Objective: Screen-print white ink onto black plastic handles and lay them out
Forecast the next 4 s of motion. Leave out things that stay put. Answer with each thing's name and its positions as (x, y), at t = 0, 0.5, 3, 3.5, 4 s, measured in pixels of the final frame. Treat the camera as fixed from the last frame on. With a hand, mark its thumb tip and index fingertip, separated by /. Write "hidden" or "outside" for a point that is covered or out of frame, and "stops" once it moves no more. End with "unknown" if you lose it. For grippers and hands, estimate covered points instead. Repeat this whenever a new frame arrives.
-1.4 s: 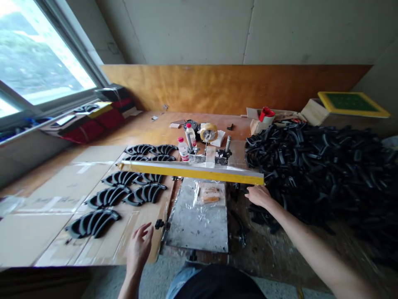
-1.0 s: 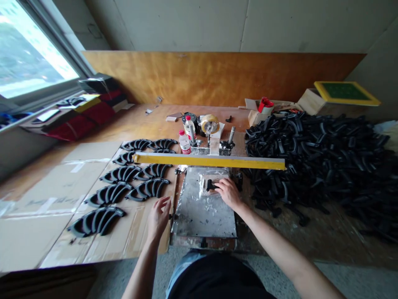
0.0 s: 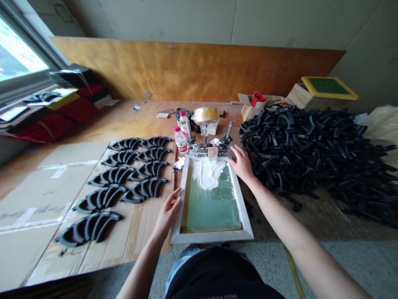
screen-printing frame with green mesh and yellow edge: (211, 198) (209, 196) (213, 153) (211, 197) (209, 196)
small wooden squeegee: (213, 154) (206, 177) (213, 139) (211, 155) (210, 181)
left hand: (181, 197)/(181, 191) (184, 199)/(181, 192) (160, 154)/(172, 163) (183, 200)/(180, 192) (185, 200)/(182, 195)
right hand: (231, 159)/(231, 148) (210, 180)/(208, 182) (209, 183)/(208, 182) (221, 159)/(219, 149) (213, 184)/(211, 186)

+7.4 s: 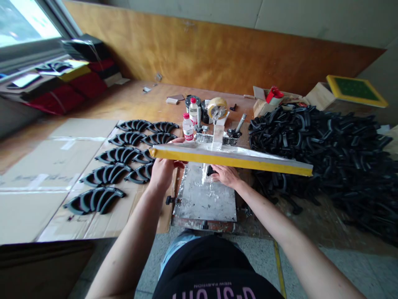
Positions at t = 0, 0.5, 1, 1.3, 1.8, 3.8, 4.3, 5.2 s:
screen-printing frame with green mesh and yellow edge: (223, 156) (219, 171) (218, 174) (213, 186) (211, 186) (220, 144) (220, 144) (211, 187)
small wooden squeegee: (218, 135) (218, 135) (218, 135) (215, 144) (213, 162) (220, 130) (220, 130) (216, 153)
curved black plastic handle: (213, 171) hidden hidden hidden hidden (141, 206) (142, 206) (144, 205)
curved black plastic handle: hidden hidden hidden hidden hidden (246, 185) (218, 171) hidden
left hand: (177, 148)/(184, 142) (173, 154)/(183, 157) (173, 156)/(183, 158) (184, 182)/(184, 175) (186, 183)/(185, 177) (143, 210)/(142, 221) (167, 159)/(169, 164) (186, 187)/(183, 180)

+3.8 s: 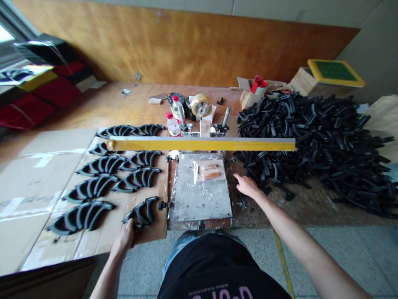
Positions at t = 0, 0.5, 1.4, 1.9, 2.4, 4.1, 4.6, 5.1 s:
screen-printing frame with green mesh and yellow edge: (202, 144) (202, 144) (204, 186) (204, 186) (207, 175) (216, 141) (206, 184) (204, 185)
small wooden squeegee: (205, 129) (205, 129) (202, 152) (201, 173) (200, 131) (200, 131) (200, 131) (196, 165)
curved black plastic handle: (236, 180) (205, 171) hidden hidden hidden hidden (123, 222) (123, 222)
left hand: (135, 220)/(136, 231) (149, 166)/(154, 170) (177, 190)/(174, 183) (176, 190)/(174, 183) (153, 165)/(166, 164) (154, 163)/(159, 165) (161, 181)/(171, 176) (177, 191)/(174, 184)
right hand: (240, 183)/(236, 175) (210, 168)/(216, 166) (203, 156)/(203, 154) (208, 173)/(204, 174) (225, 134)/(226, 126) (198, 167)/(196, 160) (233, 152)/(232, 146) (205, 166)/(204, 167)

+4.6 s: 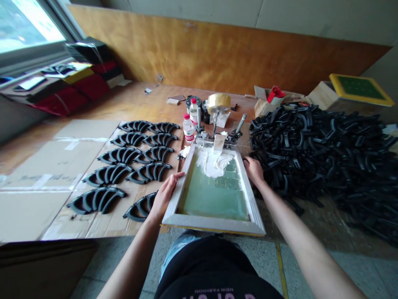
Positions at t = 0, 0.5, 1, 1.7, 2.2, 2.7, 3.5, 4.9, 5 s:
screen-printing frame with green mesh and yellow edge: (215, 186) (211, 187) (211, 188) (225, 147) (224, 145) (224, 145) (216, 184) (216, 181) (220, 167)
small wooden squeegee: (219, 143) (214, 166) (214, 175) (224, 134) stops
curved black plastic handle: hidden hidden hidden (217, 173) (167, 204) (152, 208) (126, 216) stops
left hand: (176, 176)/(183, 173) (186, 188)/(183, 182) (186, 188)/(183, 181) (173, 142)/(182, 141) (165, 203)/(173, 206) unknown
right hand: (244, 158)/(243, 152) (215, 168)/(214, 169) (214, 176)/(213, 175) (229, 167)/(229, 162) (228, 186)/(222, 186) (238, 177)/(235, 174) (245, 155)/(248, 156) (229, 135)/(231, 125) (244, 137)/(245, 133)

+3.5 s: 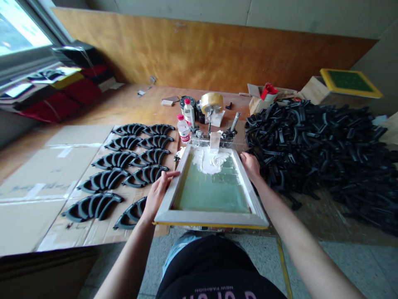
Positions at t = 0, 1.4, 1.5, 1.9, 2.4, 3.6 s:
screen-printing frame with green mesh and yellow edge: (212, 183) (213, 180) (216, 166) (222, 141) stops
curved black plastic handle: hidden hidden hidden (213, 171) (139, 229) (120, 227)
curved black plastic handle: hidden hidden hidden hidden (157, 206) (153, 190)
left hand: (168, 173)/(179, 174) (168, 168)/(177, 168) (163, 155)/(174, 154) (184, 169)/(190, 167) (133, 228)/(146, 233) (123, 222)/(128, 234)
right hand: (241, 152)/(244, 154) (224, 134)/(226, 124) (239, 135)/(239, 131) (220, 175)/(217, 171) (155, 224)/(153, 216) (149, 199)/(153, 198)

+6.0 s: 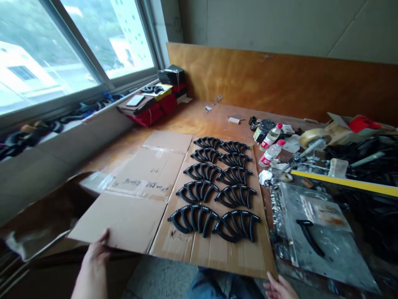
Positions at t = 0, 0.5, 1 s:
curved black plastic handle: (252, 226) (231, 189) (216, 163)
curved black plastic handle: (244, 224) (226, 191) (213, 166)
curved black plastic handle: (236, 224) (221, 192) (209, 169)
curved black plastic handle: (228, 226) (215, 195) (206, 172)
curved black plastic handle: (221, 229) (211, 199) (204, 177)
curved black plastic handle: (218, 233) (209, 203) (202, 181)
flattened cardboard sheet: (171, 198) (161, 192) (152, 187)

